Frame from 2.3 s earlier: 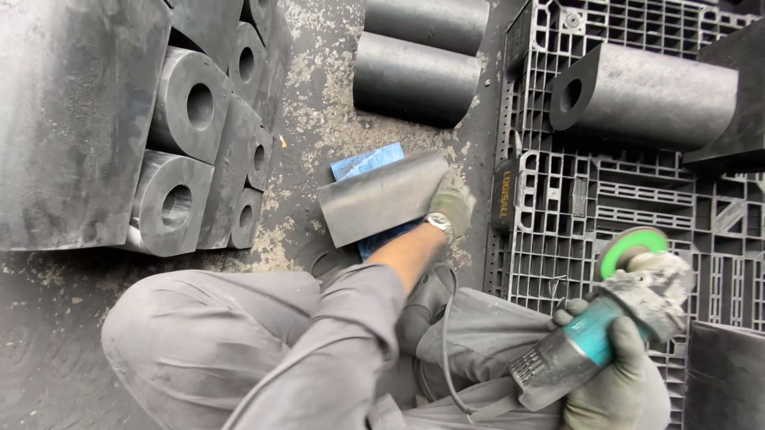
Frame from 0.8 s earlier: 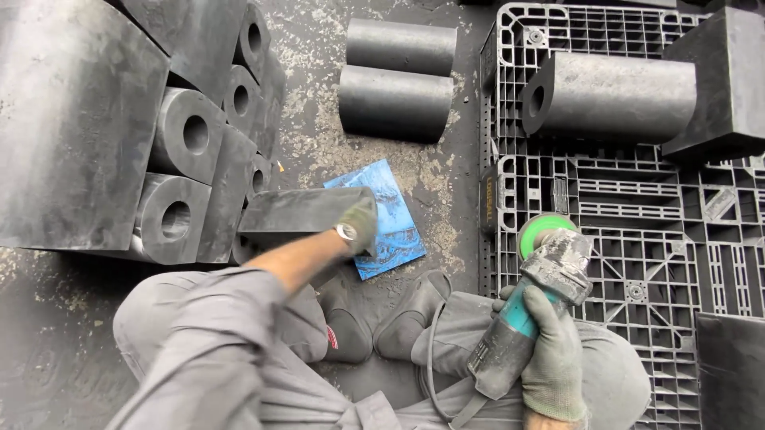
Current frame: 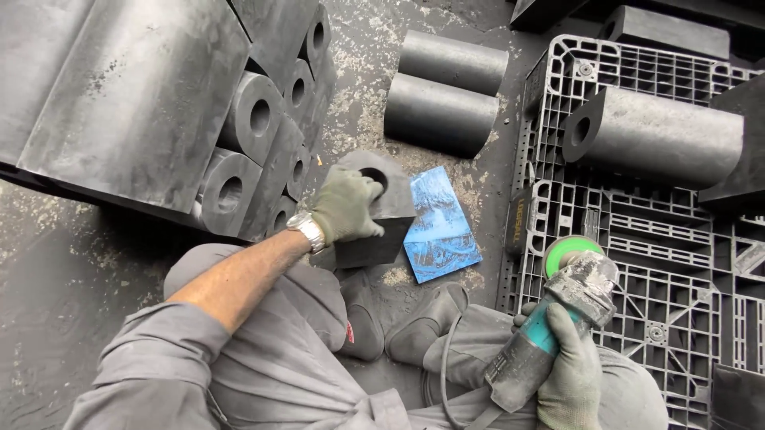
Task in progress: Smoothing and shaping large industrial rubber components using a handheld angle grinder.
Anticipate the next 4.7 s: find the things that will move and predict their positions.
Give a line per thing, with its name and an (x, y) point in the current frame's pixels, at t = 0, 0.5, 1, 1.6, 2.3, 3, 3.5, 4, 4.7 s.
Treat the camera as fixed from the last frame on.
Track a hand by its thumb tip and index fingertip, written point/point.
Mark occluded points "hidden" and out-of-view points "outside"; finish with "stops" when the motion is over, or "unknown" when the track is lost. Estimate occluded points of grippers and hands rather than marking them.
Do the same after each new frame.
teal angle grinder with green disc: (550, 325) (531, 315) (507, 313) (493, 320) (472, 311) (474, 309) (464, 309) (455, 300) (460, 300)
D-shaped black rubber block with bore: (368, 209) (446, 218) stops
left hand: (380, 235)/(371, 203) (441, 242)/(446, 224) (449, 253)/(448, 231) (473, 373)/(491, 358) (472, 355)/(472, 362) (463, 339)/(466, 354) (459, 341)/(463, 357) (454, 335)/(461, 354) (454, 334)/(458, 354)
right hand: (558, 308)/(537, 306) (537, 299)/(519, 301) (518, 296)/(497, 300) (496, 302)/(481, 306) (471, 295)/(462, 295) (468, 288)/(461, 292) (457, 286)/(452, 288) (454, 282)/(451, 287) (455, 279)/(450, 282)

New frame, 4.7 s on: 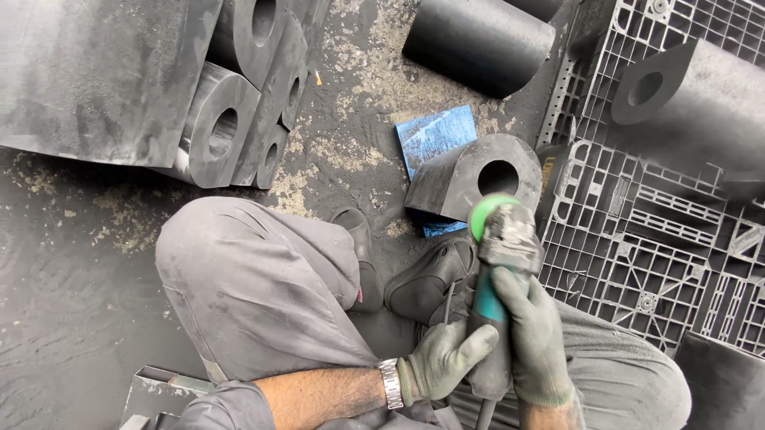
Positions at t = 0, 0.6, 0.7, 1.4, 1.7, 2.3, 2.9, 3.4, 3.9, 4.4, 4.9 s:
teal angle grinder with green disc: (498, 293) (490, 280) (499, 286) (476, 266) (479, 267) (516, 303) (503, 302) (498, 296) (514, 296) (553, 307) (540, 321)
left hand: (490, 331)/(483, 346) (487, 320)/(486, 334) (490, 321)/(486, 335) (473, 308)/(470, 329) (475, 304)/(474, 321) (505, 350)/(486, 344) (490, 339)/(486, 336) (487, 332)/(488, 335) (500, 328)/(494, 334) (522, 360)/(541, 350) (531, 371)/(517, 352)
right hand: (500, 271)/(487, 270) (495, 263)/(486, 262) (501, 264)/(491, 264) (479, 247)/(467, 250) (486, 243)/(468, 247) (524, 307)/(505, 293) (504, 301)/(495, 286) (497, 294)/(488, 280) (519, 295)/(504, 283) (566, 313)/(542, 296) (555, 306)/(531, 302)

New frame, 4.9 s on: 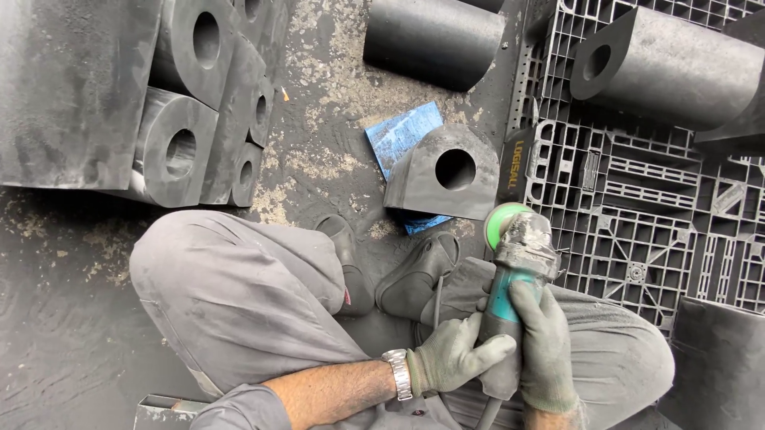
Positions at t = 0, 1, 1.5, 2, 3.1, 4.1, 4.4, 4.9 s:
teal angle grinder with green disc: (512, 299) (497, 283) (524, 287) (530, 322) (475, 296) (495, 295) (463, 300) (468, 306)
D-shaped black rubber block with bore: (443, 174) (443, 174) (443, 174) (446, 180) (436, 190) stops
left hand: (507, 348)/(495, 332) (491, 322)/(480, 320) (478, 274)/(465, 268) (441, 171)/(434, 125) (455, 156)/(460, 144) (456, 150)/(460, 145) stops
right hand: (521, 282)/(501, 281) (500, 266)/(489, 263) (537, 276)/(517, 270) (522, 318)/(515, 307) (457, 290)/(464, 278) (481, 290)/(481, 286) (451, 302)/(458, 288) (457, 309)/(464, 294)

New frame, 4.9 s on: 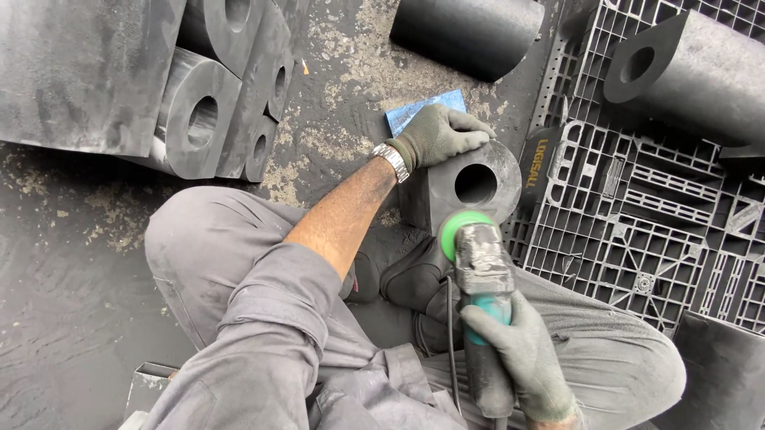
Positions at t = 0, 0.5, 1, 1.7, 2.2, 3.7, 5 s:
teal angle grinder with green disc: (485, 308) (486, 301) (505, 288) (561, 305) (505, 317) (491, 321) (510, 312)
left hand: (484, 143)/(487, 138) (483, 142)/(486, 136) (480, 143)/(485, 136) (477, 130)/(468, 124) (455, 188)/(437, 123) (460, 192)/(481, 133) (471, 155)/(472, 140)
right hand: (475, 311)/(481, 295) (475, 300)/(482, 284) (495, 284)/(497, 274) (557, 298)/(542, 286) (496, 307)/(492, 297) (478, 314)/(479, 305) (492, 300)/(489, 292)

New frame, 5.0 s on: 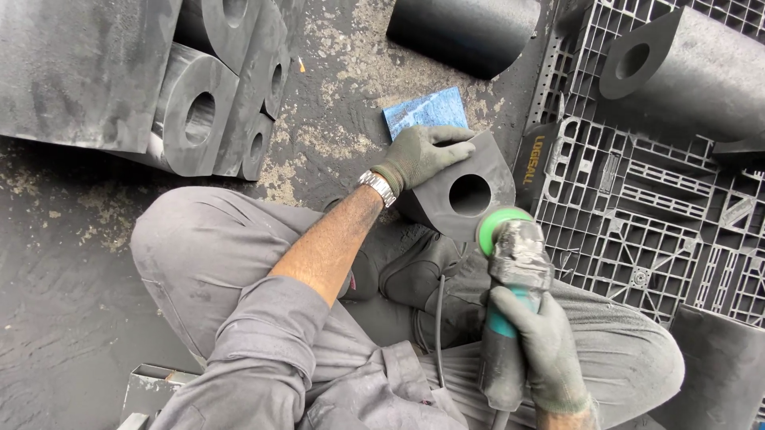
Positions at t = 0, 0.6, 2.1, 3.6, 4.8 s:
teal angle grinder with green disc: (512, 306) (516, 295) (480, 308) (499, 291) (486, 303)
D-shaped black rubber block with bore: (458, 191) (462, 191) (451, 186) (451, 186) (435, 185)
left hand: (471, 150)/(471, 136) (453, 159)/(422, 137) (443, 182)/(442, 116) (456, 153)/(443, 117) (432, 179)/(461, 126)
right hand: (493, 294)/(489, 286) (506, 281)/(499, 276) (469, 304)/(471, 293) (489, 284)/(486, 280) (477, 297)/(475, 286)

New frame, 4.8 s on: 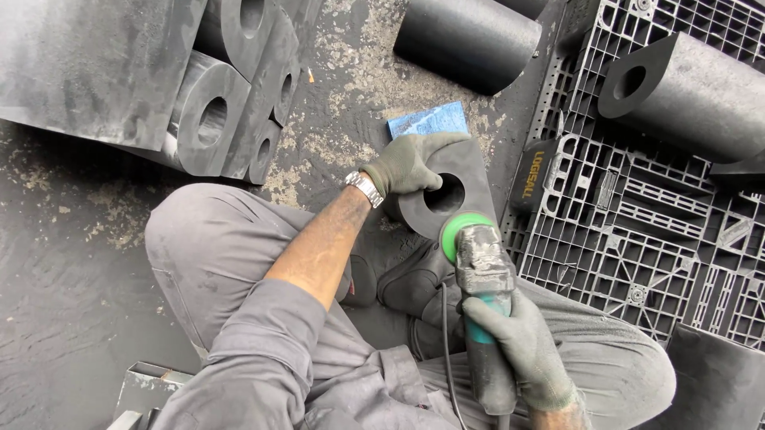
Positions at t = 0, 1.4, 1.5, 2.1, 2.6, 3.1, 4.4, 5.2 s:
teal angle grinder with green disc: (485, 308) (500, 288) (485, 290) (517, 286) (574, 305) (556, 300) (563, 299) (565, 301)
D-shaped black rubber block with bore: (439, 191) (439, 194) (438, 192) (438, 191) (450, 196) (438, 178) (396, 193) (379, 191)
left hand: (436, 186)/(465, 135) (463, 166)/(471, 137) (461, 159)/(470, 137) (455, 154)/(460, 141) (472, 249)/(445, 217) (462, 208)/(428, 189) (427, 193)/(422, 180) (351, 140)/(328, 146)
right hand: (477, 301)/(475, 291) (490, 277)/(486, 270) (480, 279)/(478, 272) (511, 274)/(503, 270) (591, 285)/(568, 281) (570, 281)/(550, 277) stops

